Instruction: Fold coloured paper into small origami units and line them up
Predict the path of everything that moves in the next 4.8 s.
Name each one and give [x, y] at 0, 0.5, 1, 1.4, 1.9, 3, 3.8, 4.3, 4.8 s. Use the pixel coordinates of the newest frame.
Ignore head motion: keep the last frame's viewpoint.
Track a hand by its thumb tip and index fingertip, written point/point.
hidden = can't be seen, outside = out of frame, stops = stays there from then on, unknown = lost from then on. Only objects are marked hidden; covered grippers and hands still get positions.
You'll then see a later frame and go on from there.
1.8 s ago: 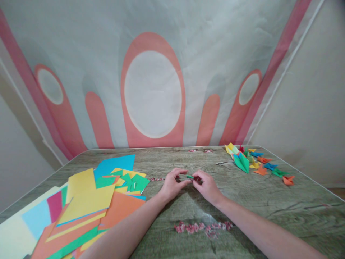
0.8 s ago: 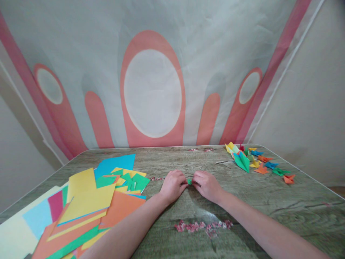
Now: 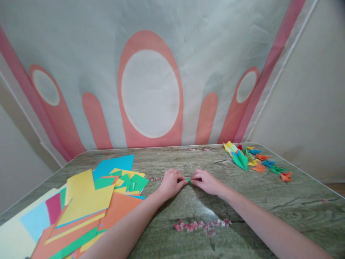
left hand: [187, 182]/[186, 182] [186, 181]/[184, 181] [187, 181]/[183, 181] [187, 181]/[187, 178] [190, 184]/[187, 184] [187, 181]/[188, 181] [188, 179]/[187, 180] [189, 177]/[185, 181] [187, 174]/[185, 180]
right hand: [191, 182]/[192, 186] [192, 181]/[193, 184] [192, 181]/[193, 184] [192, 181]/[190, 178] [193, 182]/[192, 185] [192, 179]/[192, 181] stops

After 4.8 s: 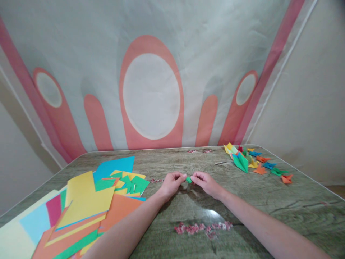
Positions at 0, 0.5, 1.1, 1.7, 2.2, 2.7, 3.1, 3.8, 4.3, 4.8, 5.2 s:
left hand: [188, 175]/[186, 182] [189, 177]/[186, 184] [189, 178]/[189, 181] [188, 178]/[189, 177] [189, 184]/[187, 185] [187, 179]/[190, 178] [186, 181]/[188, 179] [184, 179]/[185, 180] [185, 183]/[186, 182] stops
right hand: [191, 178]/[194, 183] [190, 181]/[195, 186] [193, 175]/[195, 184] [192, 179]/[190, 177] [191, 181]/[192, 184] [190, 180]/[187, 179] [192, 177]/[189, 178] [191, 183]/[189, 184] stops

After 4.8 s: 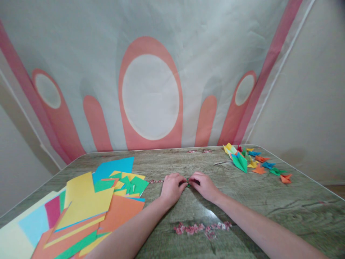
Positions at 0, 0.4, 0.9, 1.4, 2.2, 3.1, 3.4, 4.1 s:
small green origami piece: [188, 182] [188, 184] [187, 181] [187, 176] [186, 177] [187, 178] [187, 179] [221, 155]
left hand: [187, 184]/[187, 183] [186, 182]/[188, 183] [185, 178]/[187, 180] [182, 176]/[183, 177] [179, 178]/[179, 178] [181, 178]/[182, 178] [181, 179]/[182, 180] [181, 180]/[182, 176]
right hand: [190, 182]/[189, 183] [190, 181]/[189, 183] [191, 178]/[189, 180] [194, 175]/[193, 176] [195, 176]/[194, 177] [194, 176]/[193, 177] [194, 176]/[193, 178] [228, 154]/[226, 154]

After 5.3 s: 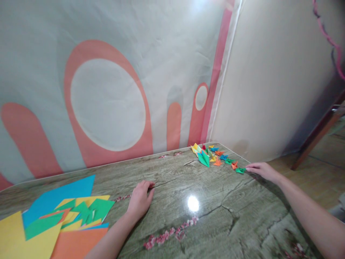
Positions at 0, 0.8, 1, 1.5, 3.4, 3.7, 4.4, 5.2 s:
yellow paper square: [32, 247] [32, 247] [32, 247] [32, 247] [19, 258] outside [120, 225] [142, 181]
blue paper square: outside outside outside outside hidden hidden [134, 222] [152, 192]
left hand: [153, 189]/[154, 186] [153, 189]/[154, 187] [153, 190]/[155, 187] [153, 194]/[155, 190] [56, 246]/[46, 256] [37, 252]/outside [127, 225]/[132, 222] [143, 200]/[140, 202]
right hand: [248, 170]/[245, 169] [247, 170]/[243, 165] [247, 164]/[245, 159] [188, 189]/[182, 184] [160, 218]/[153, 218] [160, 219]/[153, 221] [158, 221]/[151, 200] [164, 197]/[172, 201]

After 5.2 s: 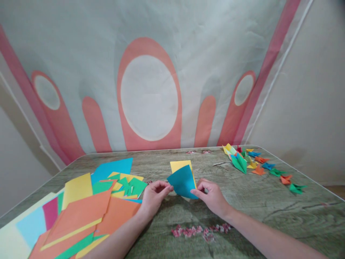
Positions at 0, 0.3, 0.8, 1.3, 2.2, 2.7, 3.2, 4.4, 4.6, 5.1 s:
yellow paper square: [182, 170] [186, 170] [181, 192] [181, 196] [186, 196] stops
blue paper square: [182, 182] [180, 186] [118, 167] [125, 191] stops
left hand: [173, 187]/[170, 189] [171, 185]/[167, 189] [126, 176]/[129, 177] [152, 205]/[154, 194] [178, 197]/[181, 192] [203, 237]/[197, 202] [202, 232]/[196, 202] [202, 228]/[196, 203] stops
right hand: [193, 191]/[200, 197] [193, 193]/[200, 198] [197, 192]/[192, 195] [194, 201]/[189, 202] [197, 192]/[197, 195] [199, 191]/[197, 193] [198, 193]/[195, 193] [200, 196]/[200, 191] stops

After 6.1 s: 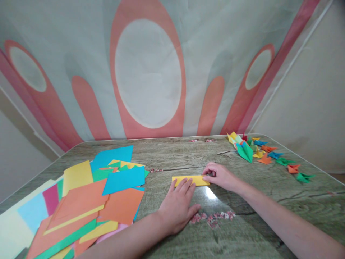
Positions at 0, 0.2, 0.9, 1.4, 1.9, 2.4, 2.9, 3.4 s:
left hand: [201, 206]/[198, 186] [198, 202]/[195, 185] [193, 199]/[192, 187] [192, 197]/[192, 184] [193, 197]/[191, 184] [193, 198]/[191, 183] [194, 199]/[194, 185] [179, 194]/[178, 193]
right hand: [204, 178]/[204, 177] [204, 177]/[203, 176] [201, 180]/[199, 181] [197, 190]/[191, 188] [204, 187]/[202, 190] [212, 182]/[212, 186] [199, 189]/[196, 186] [200, 189]/[196, 186]

